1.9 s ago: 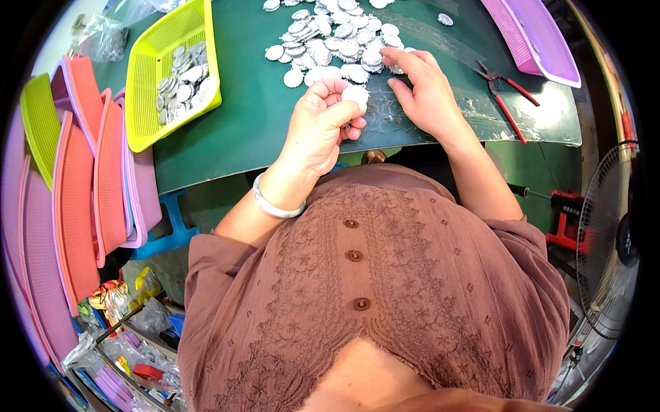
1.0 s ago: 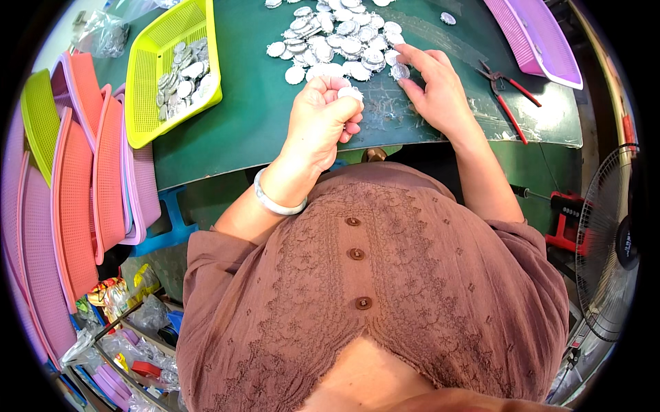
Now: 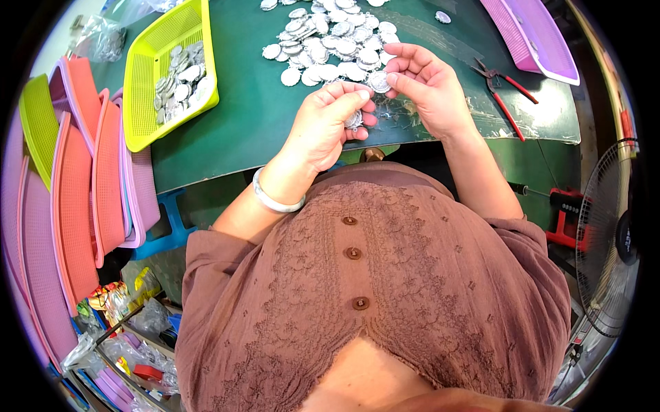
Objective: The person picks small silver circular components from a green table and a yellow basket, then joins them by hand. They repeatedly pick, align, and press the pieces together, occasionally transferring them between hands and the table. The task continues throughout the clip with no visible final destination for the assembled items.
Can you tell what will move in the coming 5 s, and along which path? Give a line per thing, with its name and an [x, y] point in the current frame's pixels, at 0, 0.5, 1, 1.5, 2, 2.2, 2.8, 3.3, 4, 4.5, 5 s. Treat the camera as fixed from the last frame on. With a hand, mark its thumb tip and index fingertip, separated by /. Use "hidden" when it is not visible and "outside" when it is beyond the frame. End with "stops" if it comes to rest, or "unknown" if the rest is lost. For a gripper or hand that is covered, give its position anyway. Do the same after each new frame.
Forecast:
bunch of silver round components: [354, 119] [354, 118] [348, 117] [344, 120] [343, 115] [345, 117] [342, 112] [346, 123] [338, 121] stops
silver round component: [379, 81] [371, 86] [361, 92] [360, 95] [343, 114] hidden hidden hidden hidden hidden hidden
silver round component: hidden hidden hidden hidden [368, 56] [370, 57] [354, 76] [371, 78] hidden hidden hidden
silver round component: hidden hidden hidden hidden hidden hidden hidden hidden [371, 75] [368, 68] [360, 88]
left hand: [364, 93]/[369, 94] [358, 86]/[363, 96] [353, 93]/[354, 97] [351, 95]/[354, 99] [346, 93]/[358, 89] [351, 98]/[361, 89] [346, 81]/[352, 83] [356, 91]/[359, 95] [348, 92]/[353, 92] [349, 88]/[356, 92] [347, 90]/[349, 89]
right hand: [390, 77]/[385, 50] [378, 96]/[370, 70] [381, 99]/[386, 61] [379, 98]/[376, 62] [380, 63]/[375, 37] [374, 63]/[364, 37] [370, 68]/[362, 49] [382, 69]/[372, 51] [375, 83]/[357, 50] [376, 83]/[359, 51] [378, 89]/[364, 52]

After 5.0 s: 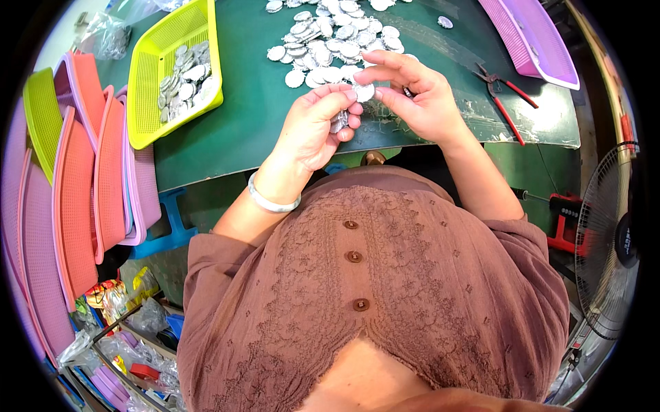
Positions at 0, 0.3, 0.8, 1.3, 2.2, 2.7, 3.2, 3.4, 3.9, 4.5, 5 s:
left hand: [350, 93]/[353, 92] [350, 92]/[348, 89] [348, 89]/[354, 85] [340, 87]/[351, 91] [182, 54]/[183, 50] [288, 63]/[300, 55] outside outside outside outside/[215, 408] [249, 305]/[261, 297]
right hand: [380, 92]/[368, 56] [381, 87]/[374, 55] [369, 95]/[370, 56] [364, 103]/[365, 58] [386, 66]/[383, 42] [354, 58]/[346, 26] [359, 55]/[351, 23] [361, 60]/[352, 29] [358, 61]/[343, 35] [360, 59]/[342, 37] [363, 55]/[349, 41]

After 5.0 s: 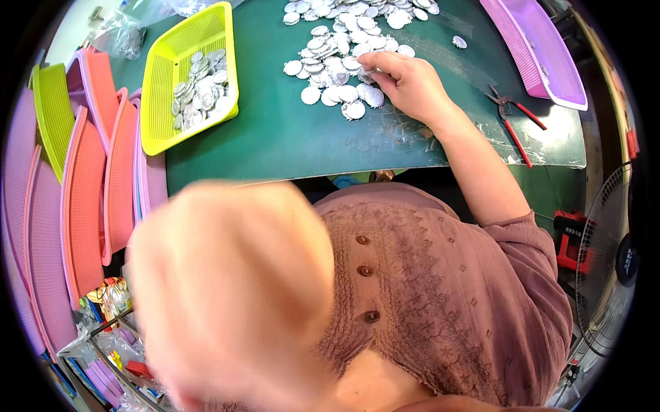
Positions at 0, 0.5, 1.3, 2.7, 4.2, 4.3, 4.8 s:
silver round component: [366, 72] [356, 99] [362, 108] [339, 119] hidden hidden [333, 121]
silver round component: hidden hidden hidden [376, 99] [360, 113] [360, 113] [355, 121]
left hand: [279, 329]/[283, 318] [345, 101]/[358, 101] [345, 108]/[357, 106] [306, 91]/[359, 100] [350, 116]/[357, 112] [349, 115]/[357, 112] [355, 124]/[354, 105]
right hand: [378, 74]/[365, 59] [380, 102]/[364, 76] [381, 109]/[376, 77] [375, 113]/[364, 80] [381, 112]/[373, 79] stops

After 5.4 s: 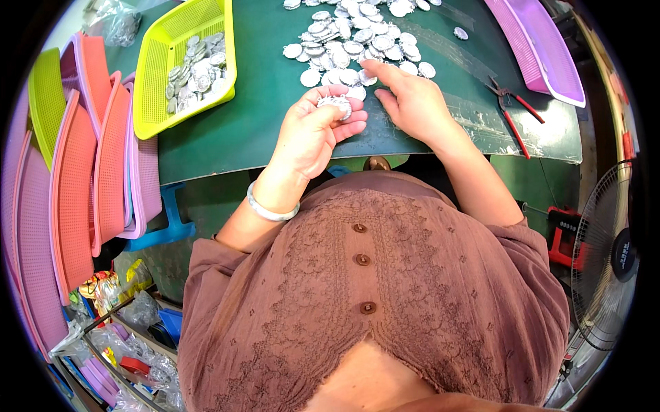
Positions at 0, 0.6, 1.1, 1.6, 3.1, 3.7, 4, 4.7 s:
silver round component: [368, 76] [360, 83] [353, 90] [357, 90] [337, 97] hidden hidden hidden
left hand: [343, 104]/[346, 93] [334, 97]/[341, 95] [346, 96]/[346, 94] [346, 94]/[344, 91] [331, 101]/[347, 85] [349, 96]/[357, 98] [345, 95]/[355, 96] [338, 87]/[343, 99]
right hand: [382, 92]/[368, 66] [359, 74]/[349, 56] [373, 90]/[366, 55] [374, 91]/[369, 63] [382, 98]/[374, 67] [379, 105]/[376, 62] [376, 112]/[369, 70] [393, 88]/[378, 72]

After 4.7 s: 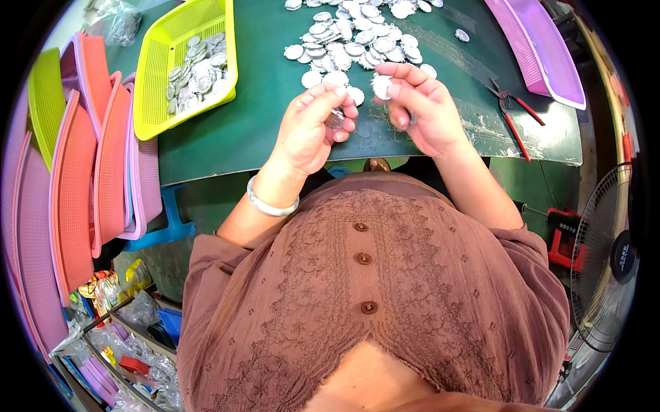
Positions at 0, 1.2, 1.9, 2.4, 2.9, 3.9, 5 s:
silver round component: [383, 88] [357, 94] [357, 96] [357, 91] [357, 94] [363, 100] [359, 92]
left hand: [340, 89]/[345, 101] [340, 95]/[348, 101] [340, 96]/[347, 104] [347, 93]/[352, 102] [344, 92]/[347, 95] [332, 97]/[334, 89] [342, 89]/[348, 93]
right hand: [394, 90]/[379, 74] [360, 108]/[362, 66] [360, 111]/[364, 66] [366, 99]/[365, 84] [371, 92]/[367, 81] [366, 101]/[361, 72] [366, 100]/[363, 76]

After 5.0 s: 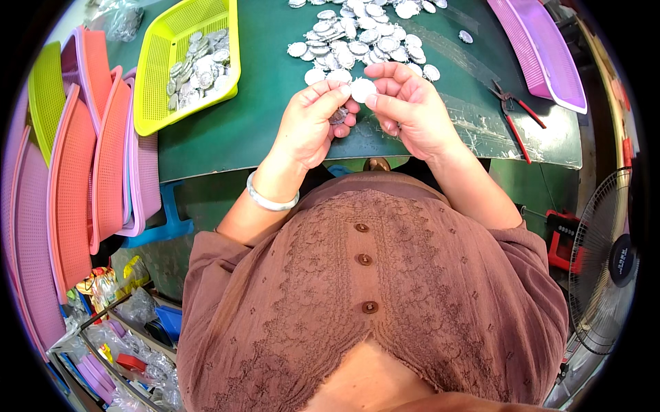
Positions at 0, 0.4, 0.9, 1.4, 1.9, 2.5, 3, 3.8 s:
silver round component: [362, 91] [362, 89] [356, 93] [356, 98] [344, 99] hidden hidden hidden
silver round component: [431, 72] [431, 72] [431, 72] [431, 72] [431, 72] [431, 72] [431, 73] [402, 95]
left hand: [345, 88]/[351, 91] [348, 91]/[349, 89] [346, 100]/[365, 82] [347, 101]/[365, 85] [334, 97]/[350, 90] [314, 91]/[323, 85] [190, 48]/[183, 38] [389, 93]/[390, 97]
right hand: [369, 99]/[367, 75] [371, 99]/[372, 84] [369, 111]/[364, 98] [372, 114]/[366, 97] [500, 58]/[493, 31] [542, 52]/[543, 32] [433, 82]/[427, 58] [410, 83]/[401, 74]

